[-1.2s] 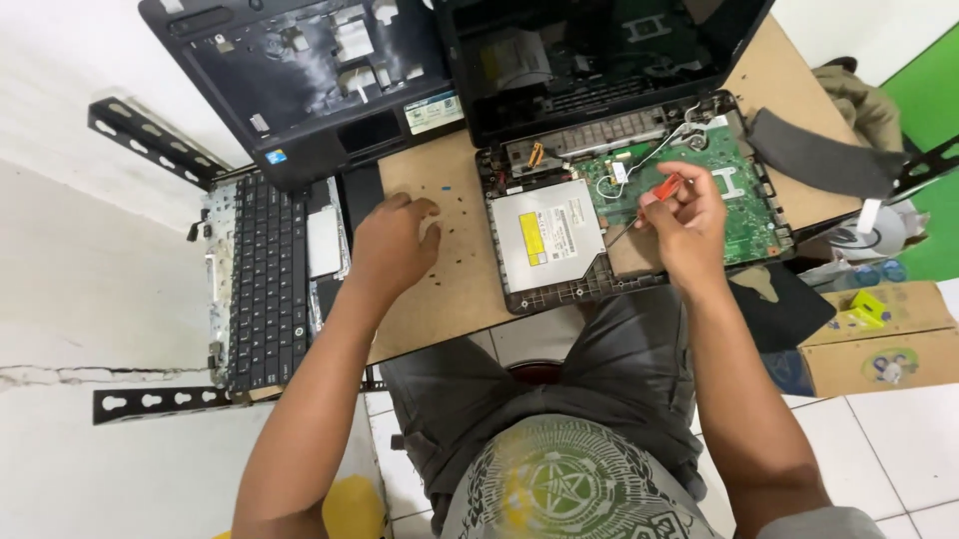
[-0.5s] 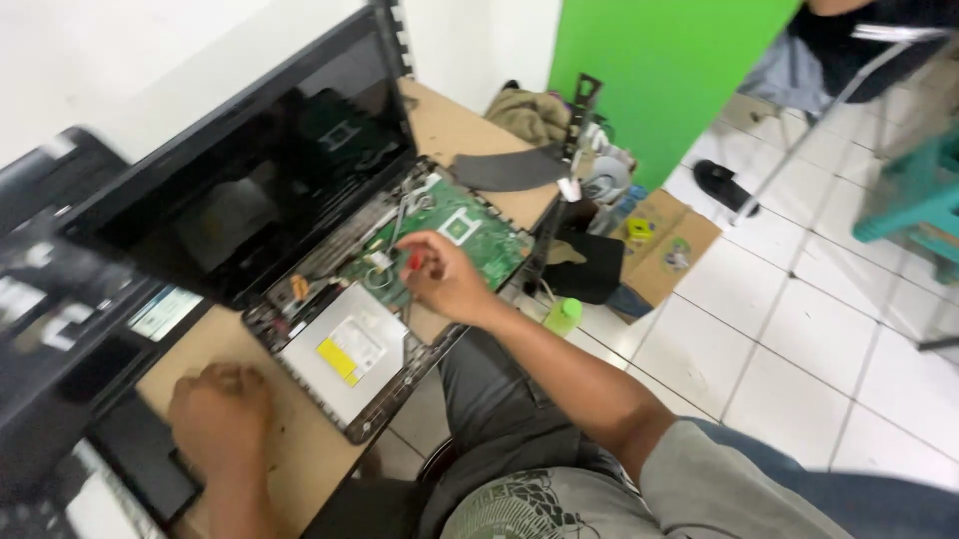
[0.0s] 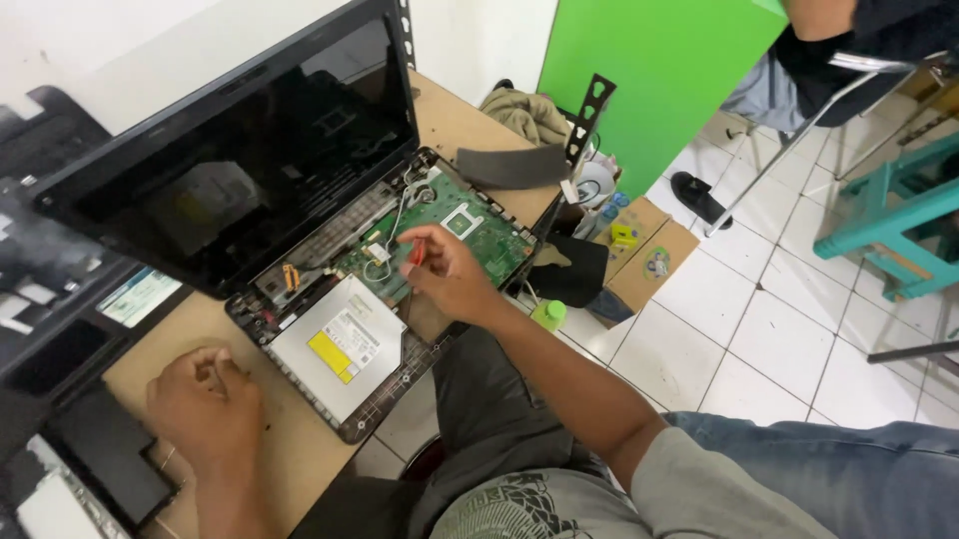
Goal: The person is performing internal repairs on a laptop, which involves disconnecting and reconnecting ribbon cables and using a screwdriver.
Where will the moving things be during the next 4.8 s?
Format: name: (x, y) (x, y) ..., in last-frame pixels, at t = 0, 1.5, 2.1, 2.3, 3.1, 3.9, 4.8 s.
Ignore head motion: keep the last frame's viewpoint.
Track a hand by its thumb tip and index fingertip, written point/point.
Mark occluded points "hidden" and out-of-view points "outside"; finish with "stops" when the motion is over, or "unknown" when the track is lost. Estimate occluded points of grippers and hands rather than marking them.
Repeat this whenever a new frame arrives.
red-handled screwdriver: (412, 266) (351, 277) (356, 281) stops
left hand: (222, 365)/(223, 356) (324, 328)/(313, 321) (326, 329)/(317, 318) (326, 332)/(315, 320) (330, 335)/(320, 324) stops
right hand: (403, 264)/(397, 245) (346, 271)/(347, 231) (349, 278)/(344, 242) (349, 279)/(343, 242) (344, 297)/(338, 246) (341, 306)/(345, 235) (334, 316)/(324, 295)

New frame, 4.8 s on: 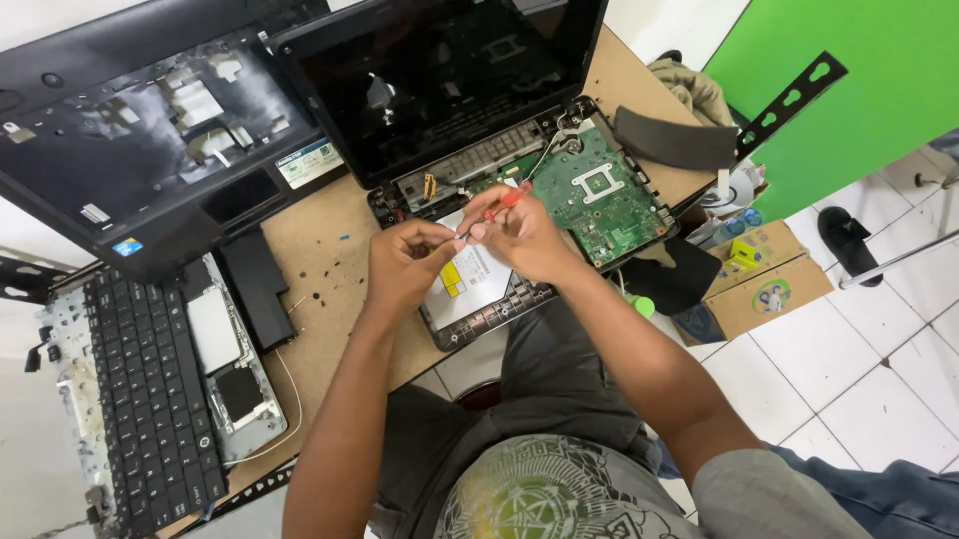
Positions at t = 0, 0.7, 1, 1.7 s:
right hand: (467, 228)/(464, 206) (462, 229)/(462, 210) (467, 234)/(465, 222) (464, 236)/(460, 230)

